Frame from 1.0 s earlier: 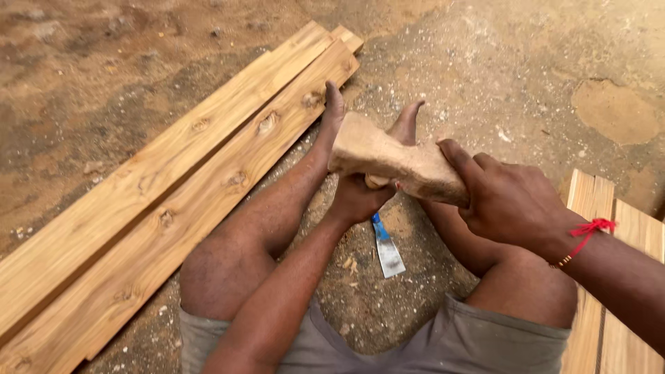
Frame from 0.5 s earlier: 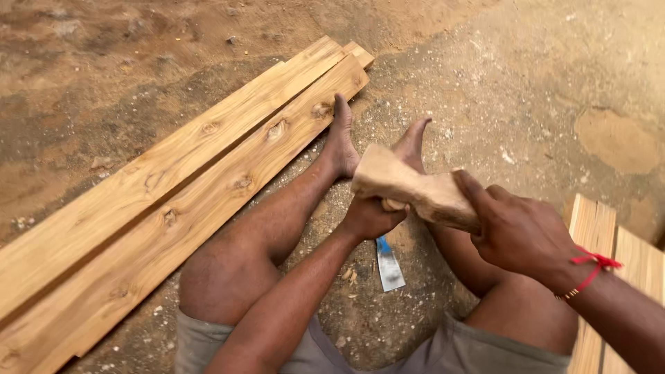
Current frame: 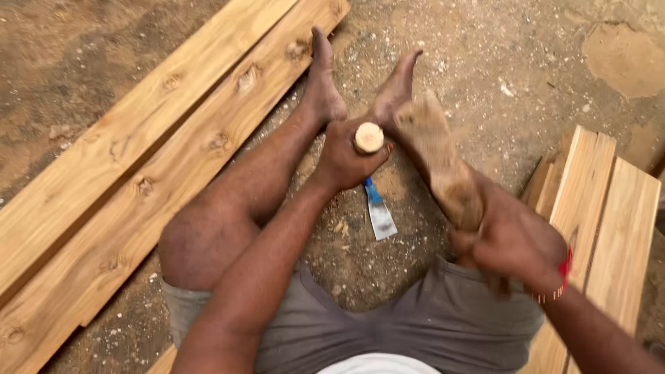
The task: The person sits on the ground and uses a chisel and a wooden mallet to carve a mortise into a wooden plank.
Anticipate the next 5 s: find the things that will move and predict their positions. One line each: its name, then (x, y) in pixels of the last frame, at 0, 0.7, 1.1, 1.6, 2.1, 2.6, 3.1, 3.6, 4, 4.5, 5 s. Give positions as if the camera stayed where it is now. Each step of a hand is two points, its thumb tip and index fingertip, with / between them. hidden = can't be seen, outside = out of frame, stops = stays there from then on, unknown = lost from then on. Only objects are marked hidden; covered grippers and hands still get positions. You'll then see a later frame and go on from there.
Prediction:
wooden mallet: (455, 190) (391, 278) stops
narrow chisel with pale wooden handle: (368, 145) (403, 148) (389, 158) (393, 156) stops
wide chisel with blue tape: (373, 194) (373, 194) (373, 194) (377, 180) (376, 222) (373, 208) (372, 206) (372, 205) (371, 206) (368, 198) hidden
left hand: (392, 146)/(382, 145) (417, 143)/(400, 119) (361, 124)/(348, 113) (352, 135)/(344, 132) (432, 268)/(430, 252) (429, 253)/(427, 238) (427, 250)/(424, 232) (427, 249)/(426, 231) (426, 248)/(423, 231) (426, 223)/(417, 218) (387, 184)/(388, 158)
right hand: (451, 232)/(468, 170) (387, 184)/(382, 182) (390, 178)/(393, 162) (376, 192)/(378, 187) (347, 236)/(361, 198) (350, 224)/(363, 191) (345, 224)/(356, 196) (345, 222)/(357, 194) (345, 222)/(356, 195) (381, 194)/(373, 172) (325, 164)/(325, 157)

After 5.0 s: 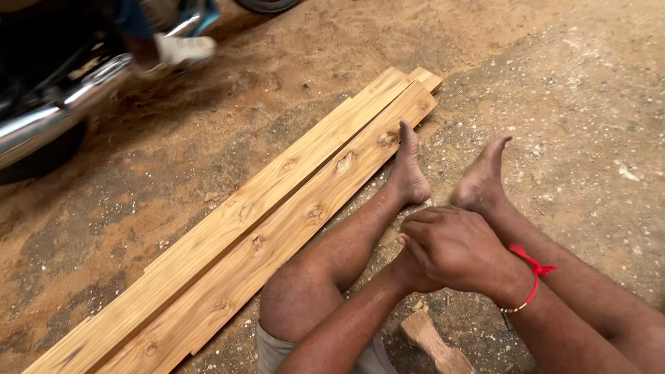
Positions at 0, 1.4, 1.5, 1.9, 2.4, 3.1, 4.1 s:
left hand: (471, 268)/(473, 241) (440, 258)/(446, 231) (447, 261)/(455, 231) (462, 271)/(466, 247) (476, 286)/(481, 257) (459, 263)/(464, 229) (462, 264)/(467, 241)
right hand: (405, 243)/(406, 236) (394, 250)/(400, 243) (397, 244)/(402, 247) (400, 239)/(398, 227) (450, 225)/(443, 219) (403, 238)/(414, 229) (393, 237)/(410, 236)

